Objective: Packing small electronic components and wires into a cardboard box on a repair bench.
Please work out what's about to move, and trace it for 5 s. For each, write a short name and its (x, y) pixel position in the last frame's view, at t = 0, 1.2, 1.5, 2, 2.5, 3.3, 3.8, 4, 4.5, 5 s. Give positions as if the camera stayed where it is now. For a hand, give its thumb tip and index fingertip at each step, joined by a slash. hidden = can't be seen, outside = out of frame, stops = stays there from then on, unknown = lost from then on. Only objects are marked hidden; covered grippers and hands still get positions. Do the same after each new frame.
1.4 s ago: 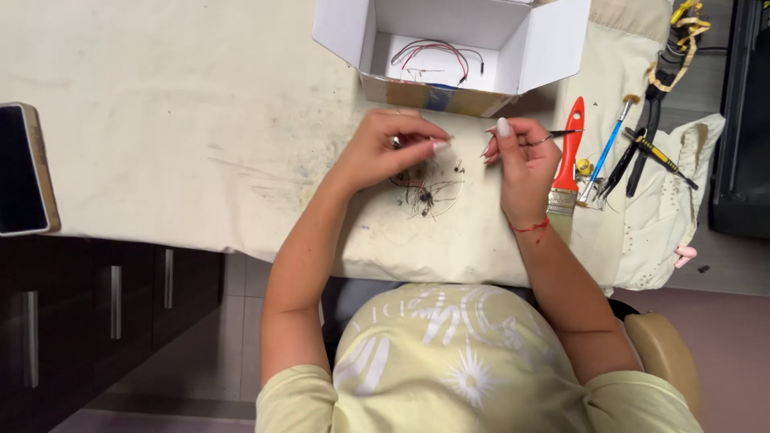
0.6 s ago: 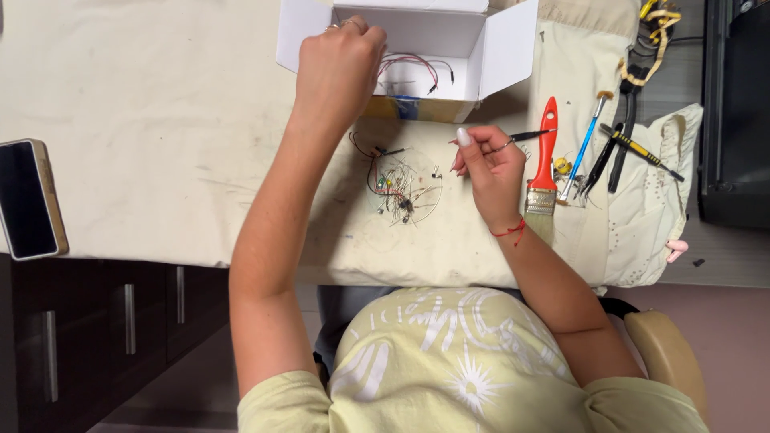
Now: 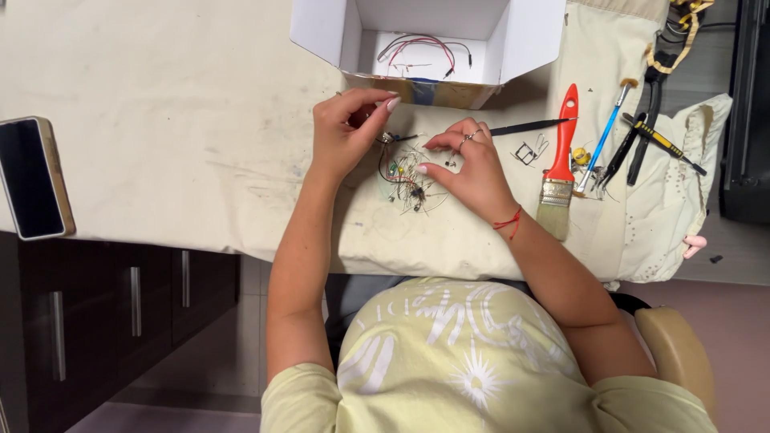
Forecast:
small resistor with thin wire leads: hidden (435, 141) (440, 141) (433, 149) (439, 147) (441, 131) (416, 40) hidden hidden hidden
left hand: (394, 102)/(395, 96) (422, 149)/(427, 136) (422, 151)/(424, 148) (425, 154)/(428, 151) (426, 151)/(430, 149) (413, 134)/(413, 133) (401, 34)/(401, 42) (401, 26)/(401, 18) (357, 100)/(369, 97) (360, 104)/(371, 109)
right hand: (423, 168)/(429, 146) (443, 139)/(457, 135) (453, 130)/(465, 130) (437, 145)/(444, 143) (446, 141)/(450, 142) (471, 125)/(474, 127) (470, 125)/(475, 125) (470, 125)/(476, 126) (438, 146)/(437, 138) (416, 158)/(425, 154)

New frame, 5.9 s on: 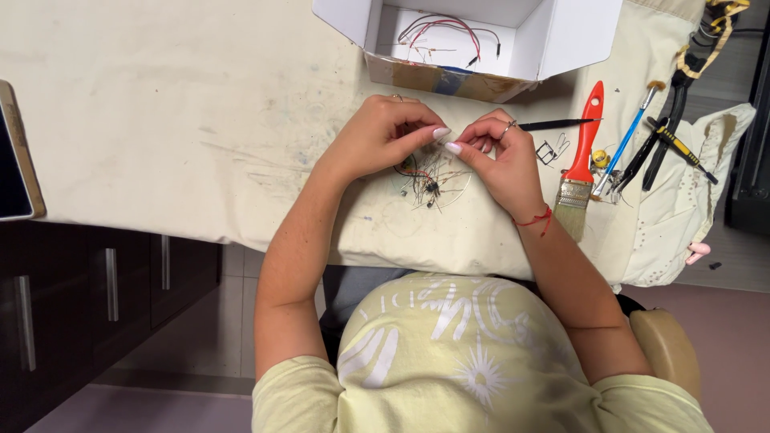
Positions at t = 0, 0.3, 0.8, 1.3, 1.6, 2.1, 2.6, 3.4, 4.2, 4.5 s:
small resistor with thin wire leads: (444, 142) (448, 141) (450, 140) (462, 131) (467, 129) (454, 138) (462, 132) (467, 128) (505, 88) (444, 23)
left hand: (440, 133)/(443, 132) (443, 159)/(449, 142) (435, 153)/(439, 148) (434, 146)/(432, 144) (434, 142)/(433, 140) (440, 143)/(438, 141) (448, 137)/(454, 133) (445, 131)/(448, 130) (391, 98)/(394, 109) (345, 82)/(349, 119)
right hand: (452, 146)/(459, 141) (455, 141)/(464, 137) (457, 135)/(466, 133) (475, 123)/(483, 126) (483, 122)/(491, 126) (463, 139)/(468, 134) (476, 130)/(476, 129) (485, 125)/(489, 129) (524, 96)/(537, 99) (467, 20)/(466, 23)

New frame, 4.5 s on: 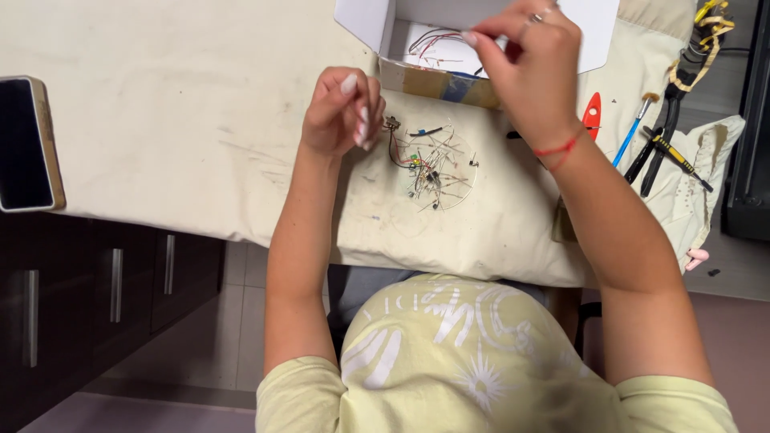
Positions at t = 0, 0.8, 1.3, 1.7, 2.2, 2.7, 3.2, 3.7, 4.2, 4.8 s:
left hand: (359, 83)/(361, 119) (343, 65)/(334, 112) (355, 71)/(344, 109) (357, 71)/(345, 105) (360, 72)/(346, 105) (376, 77)/(359, 112) (419, 114)/(401, 127) (448, 150)/(461, 137) (447, 144)/(454, 139) (437, 156)/(441, 154)
right hand: (471, 32)/(471, 34) (465, 149)/(463, 144) (458, 154)/(466, 154) (461, 150)/(468, 152) (457, 154)/(462, 156) (442, 161)/(448, 149) (458, 146)/(465, 146) (462, 147)/(465, 145) (461, 143)/(464, 137) (452, 158)/(451, 158)

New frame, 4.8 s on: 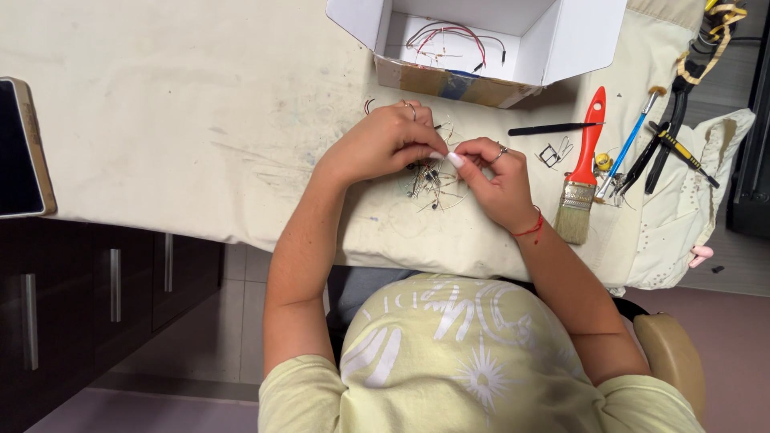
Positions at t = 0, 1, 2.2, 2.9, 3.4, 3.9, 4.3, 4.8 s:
small resistor with thin wire leads: (448, 155) (484, 134) (466, 144) (466, 140) (467, 135) (470, 146) (494, 134) (477, 140)
left hand: (439, 156)/(443, 154) (442, 136)/(444, 131) (453, 145)/(456, 141) (458, 142)/(461, 139) (459, 141)/(457, 144) (459, 143)/(450, 145) (436, 124)/(441, 126) (463, 133)/(465, 131)
right hand: (454, 157)/(453, 157) (495, 131)/(494, 137) (477, 142)/(476, 149) (473, 139)/(472, 145) (472, 140)/(472, 154) (478, 142)/(480, 162) (509, 133)/(512, 152) (492, 137)/(489, 155)

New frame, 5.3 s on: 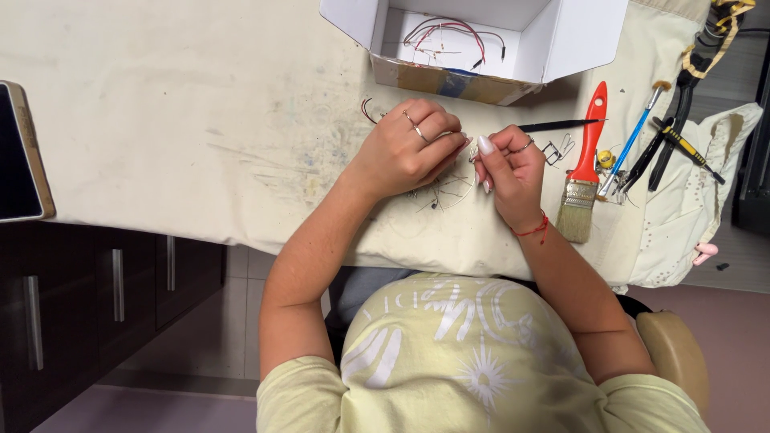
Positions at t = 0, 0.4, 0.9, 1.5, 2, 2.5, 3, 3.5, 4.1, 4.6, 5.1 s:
left hand: (461, 138)/(457, 138) (462, 137)/(450, 140) (458, 134)/(453, 138) (461, 136)/(460, 138) (450, 123)/(444, 130) (465, 140)/(461, 143) (460, 136)/(453, 136) (465, 139)/(462, 142) (466, 142)/(457, 144) (460, 143)/(456, 142) (461, 142)/(467, 139)
right hand: (484, 141)/(482, 158) (478, 144)/(479, 162) (482, 142)/(482, 162) (482, 138)/(479, 157) (503, 131)/(500, 151) (482, 138)/(477, 155) (463, 150)/(482, 128) (479, 139)/(480, 131) (483, 143)/(480, 143) (482, 137)/(484, 131) (480, 137)/(484, 137)

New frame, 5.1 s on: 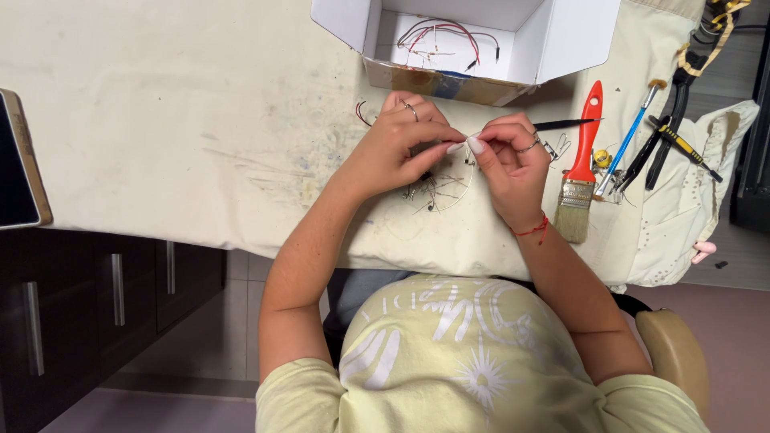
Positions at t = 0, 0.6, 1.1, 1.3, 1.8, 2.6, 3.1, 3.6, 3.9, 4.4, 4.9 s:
left hand: (455, 144)/(461, 141) (456, 144)/(462, 143) (456, 146)/(461, 145) (457, 146)/(460, 145) (452, 144)/(455, 143) (447, 139)/(443, 138) (411, 113)/(409, 117) (317, 49)/(330, 81) (324, 48)/(332, 82) (335, 53)/(341, 86) (353, 56)/(353, 90)
right hand: (475, 138)/(479, 137) (474, 136)/(480, 136) (474, 131)/(481, 134) (474, 131)/(481, 134) (477, 132)/(482, 135) (466, 138)/(474, 135) (489, 142)/(498, 147) (453, 1)/(484, 29) (499, 3)/(495, 12) (473, 129)/(472, 127) (437, 152)/(447, 145)

